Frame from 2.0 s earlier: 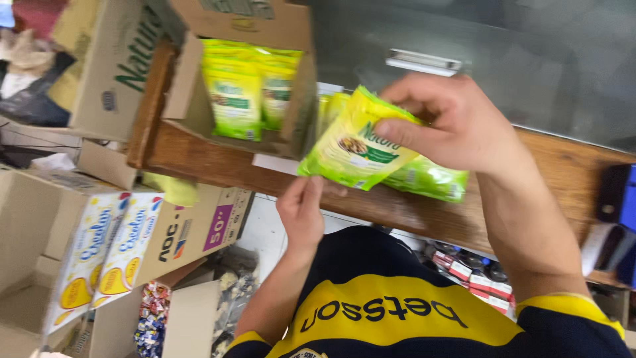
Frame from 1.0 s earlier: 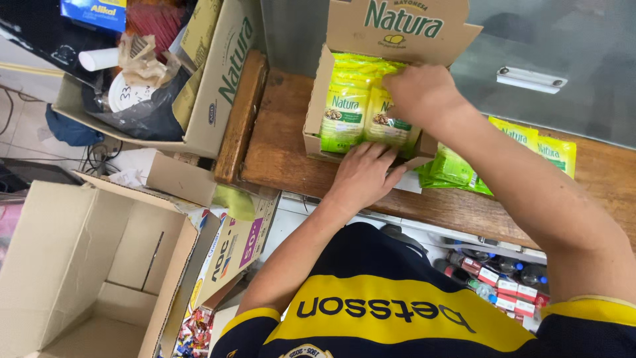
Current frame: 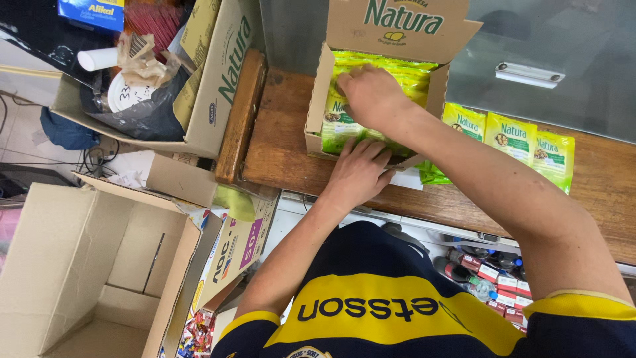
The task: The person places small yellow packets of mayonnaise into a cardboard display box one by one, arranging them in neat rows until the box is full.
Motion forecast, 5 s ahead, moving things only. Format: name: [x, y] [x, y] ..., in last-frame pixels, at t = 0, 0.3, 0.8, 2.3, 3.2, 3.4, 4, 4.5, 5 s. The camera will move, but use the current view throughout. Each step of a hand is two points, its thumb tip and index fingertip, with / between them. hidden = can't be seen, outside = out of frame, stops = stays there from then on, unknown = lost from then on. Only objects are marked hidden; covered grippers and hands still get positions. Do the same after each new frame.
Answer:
yellow-green Natura mayonnaise packet: [553, 162] [553, 162] [553, 162] [566, 185] [517, 153] [418, 113] [339, 127] stops
left hand: [391, 171]/[387, 156] [393, 172]/[386, 149] [395, 175]/[390, 151] [546, 217]/[545, 227] [451, 185]/[459, 185] [404, 172]/[390, 159] [379, 172]/[352, 149] [382, 167]/[344, 144] [388, 175]/[369, 151]
right hand: [351, 107]/[350, 93] [355, 91]/[345, 77] [370, 95]/[359, 69] [596, 163]/[598, 160] [566, 149]/[556, 137] [420, 106]/[425, 90] [344, 119]/[337, 96] [345, 115]/[329, 93] [397, 118]/[397, 79]

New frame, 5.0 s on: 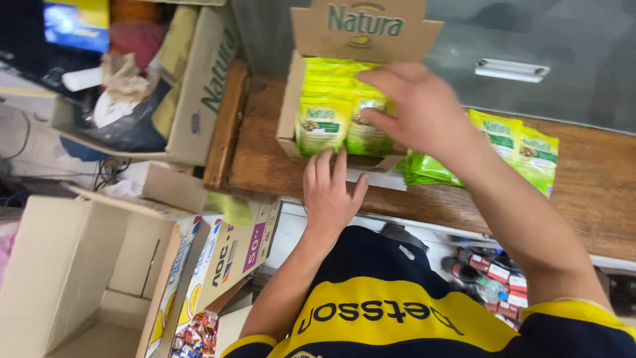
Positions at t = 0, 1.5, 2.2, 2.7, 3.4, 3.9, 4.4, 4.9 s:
yellow-green Natura mayonnaise packet: [537, 160] [566, 176] [605, 176] [624, 178] [402, 178] [355, 140] [367, 130] [369, 133]
left hand: [364, 173]/[343, 149] [542, 205]/[535, 200] [583, 199]/[577, 203] [607, 202]/[601, 223] [384, 200]/[391, 187] [343, 161]/[342, 148] [367, 167]/[365, 157] [375, 171]/[370, 157]
right hand: [364, 116]/[361, 76] [574, 154]/[563, 139] [631, 143]/[630, 157] outside [427, 141]/[404, 150] [367, 126]/[352, 107] [366, 116]/[349, 108] [372, 113]/[369, 99]

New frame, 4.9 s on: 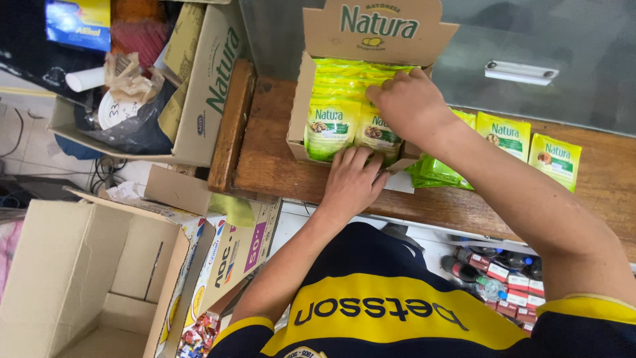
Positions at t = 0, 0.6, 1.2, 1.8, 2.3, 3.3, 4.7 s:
yellow-green Natura mayonnaise packet: [554, 163] [554, 163] [564, 175] [578, 178] [586, 179] [351, 133] [329, 130]
left hand: [386, 173]/[381, 158] [481, 241]/[483, 231] [544, 220]/[533, 203] [556, 205]/[553, 206] [543, 212]/[541, 212] [349, 177]/[324, 161] [360, 171]/[338, 159]
right hand: [383, 113]/[380, 99] [601, 133]/[599, 120] [575, 154]/[567, 142] [595, 152]/[573, 146] [615, 146]/[603, 155] [351, 120]/[348, 98] [325, 142]/[328, 108]

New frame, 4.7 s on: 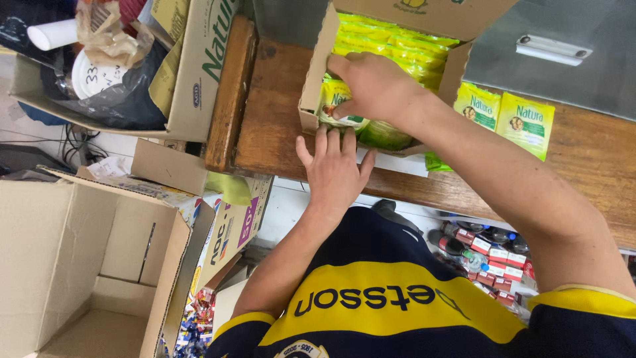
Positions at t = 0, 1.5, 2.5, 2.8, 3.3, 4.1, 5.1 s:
yellow-green Natura mayonnaise packet: [524, 126] [527, 150] [418, 75] [389, 112] [382, 122] [389, 106] [400, 97]
left hand: [372, 150]/[349, 137] [516, 187]/[512, 192] [411, 159]/[403, 151] [400, 157]/[395, 152] [407, 167]/[384, 157] [418, 154]/[394, 142] [419, 150]/[403, 127]
right hand: [334, 117]/[340, 78] [541, 136]/[549, 122] [431, 77]/[424, 33] [401, 118]/[396, 98] [398, 130]/[410, 116] [423, 93]/[430, 101] [399, 83]/[413, 60]

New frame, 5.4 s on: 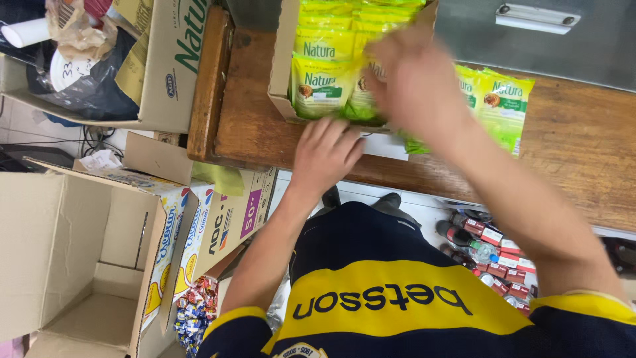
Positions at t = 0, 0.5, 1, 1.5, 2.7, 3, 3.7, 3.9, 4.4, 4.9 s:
yellow-green Natura mayonnaise packet: [321, 87] [321, 87] [321, 87] [321, 87] [345, 77] [334, 86] [321, 86] stops
yellow-green Natura mayonnaise packet: [370, 87] [370, 87] [370, 87] [370, 87] [370, 87] [370, 87] [381, 82] stops
left hand: [362, 138]/[355, 130] [316, 139]/[315, 122] [316, 137]/[317, 117] [328, 120]/[331, 123] [332, 60]/[330, 66] [333, 51]/[340, 20] [372, 70]/[385, 57] [379, 63]/[404, 45] [373, 84]/[366, 92] [366, 108]/[347, 117]
right hand: [384, 72]/[382, 81] [313, 141]/[311, 121] [321, 123]/[315, 100] [341, 128]/[351, 127] [339, 132]/[349, 109] [340, 134]/[348, 112] [336, 133]/[350, 111] [337, 135]/[348, 107] [334, 129]/[345, 123] [334, 135]/[348, 127]

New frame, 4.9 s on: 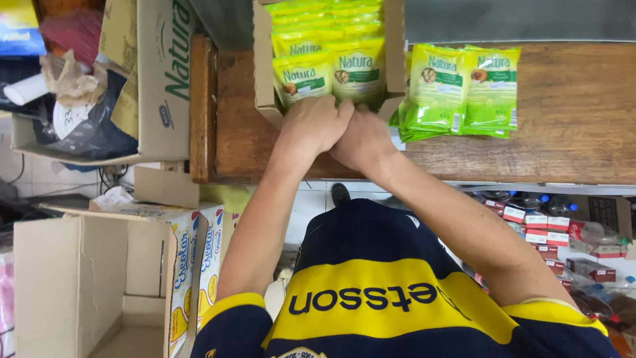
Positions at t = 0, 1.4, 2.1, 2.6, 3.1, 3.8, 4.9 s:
yellow-green Natura mayonnaise packet: [490, 89] [544, 85] [356, 75] [347, 95] [347, 86] [349, 84] [360, 81]
left hand: [350, 105]/[336, 117] [519, 153]/[502, 133] [361, 137]/[320, 116] [369, 137]/[356, 127] [373, 146]/[362, 116] [392, 130]/[370, 130] [388, 132]/[379, 134]
right hand: [328, 137]/[340, 127] [551, 81]/[578, 54] [382, 64]/[347, 34] [367, 82]/[357, 76] [374, 72]/[367, 71] [385, 77]/[373, 55] [401, 49]/[410, 21]

